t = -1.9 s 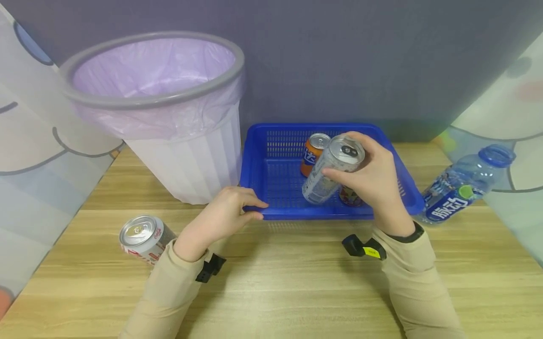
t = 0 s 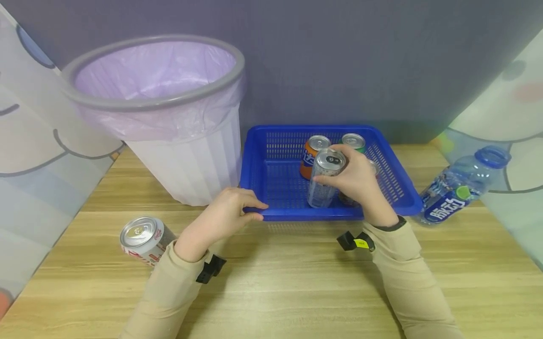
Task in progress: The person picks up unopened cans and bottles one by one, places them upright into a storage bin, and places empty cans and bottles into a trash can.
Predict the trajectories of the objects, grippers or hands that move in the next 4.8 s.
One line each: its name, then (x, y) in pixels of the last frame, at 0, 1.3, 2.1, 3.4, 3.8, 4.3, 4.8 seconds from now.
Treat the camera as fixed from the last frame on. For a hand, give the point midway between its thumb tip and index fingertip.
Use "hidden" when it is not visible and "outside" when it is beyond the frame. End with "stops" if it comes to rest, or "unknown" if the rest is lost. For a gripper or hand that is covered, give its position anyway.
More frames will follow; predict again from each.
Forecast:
right hand: (325, 162) (323, 168) (325, 165) (327, 166) (329, 167) (334, 174) (321, 196)

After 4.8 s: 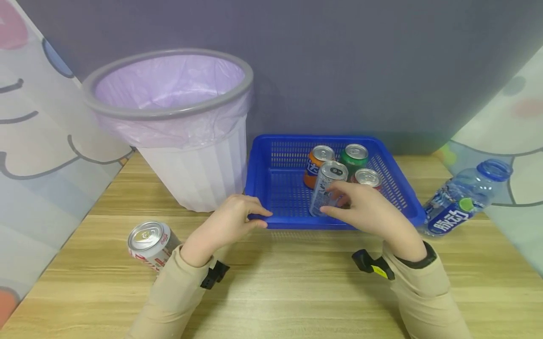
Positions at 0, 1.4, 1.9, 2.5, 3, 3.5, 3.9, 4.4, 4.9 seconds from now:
left hand: (269, 223) (269, 224) (273, 221) (248, 232) (193, 225) (158, 225) (150, 234) (153, 248) (151, 245)
right hand: (324, 204) (325, 227) stops

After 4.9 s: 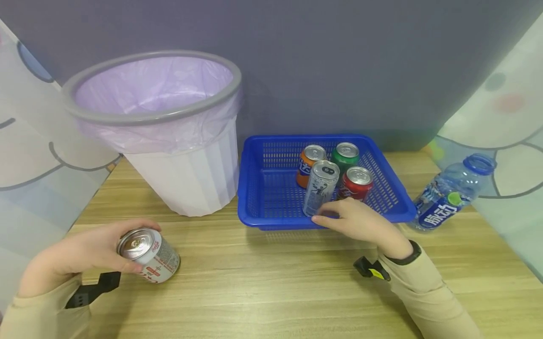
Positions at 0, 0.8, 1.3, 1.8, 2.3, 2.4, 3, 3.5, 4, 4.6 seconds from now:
silver and red Coca-Cola can: (150, 255) (154, 256) (158, 254) (165, 250) (179, 241) (183, 239) (198, 218) (223, 204) (250, 181) (269, 170)
left hand: (142, 253) (147, 259) (151, 256) (159, 250) (172, 242) (175, 240) (186, 216) (211, 199) (241, 174) (270, 161)
right hand: (316, 225) (329, 225) stops

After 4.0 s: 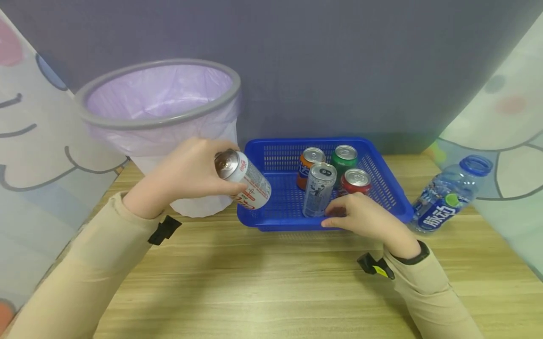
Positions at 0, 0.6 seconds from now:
silver and red Coca-Cola can: (243, 179) (264, 170)
left hand: (239, 175) (268, 162)

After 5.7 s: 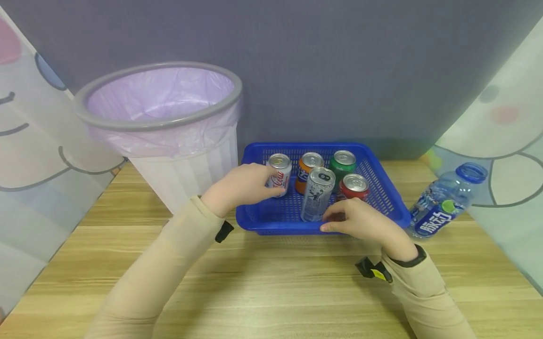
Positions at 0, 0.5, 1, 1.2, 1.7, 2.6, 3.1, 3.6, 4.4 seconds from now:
left hand: (279, 189) (271, 198) (257, 207) (252, 205) (222, 164) (143, 116) (135, 121) stops

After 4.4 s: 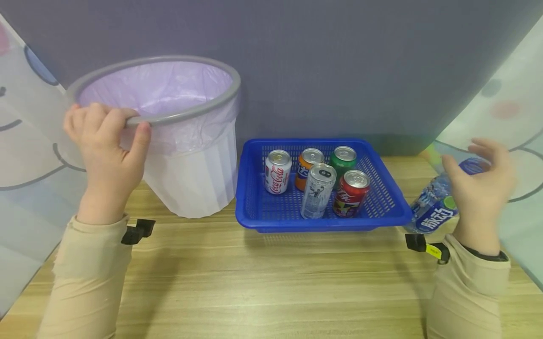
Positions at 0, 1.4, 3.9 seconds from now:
blue plastic drink bottle: (445, 200) (453, 187) hidden
left hand: (130, 118) (137, 118) (142, 118)
right hand: (470, 144) (482, 163) unknown

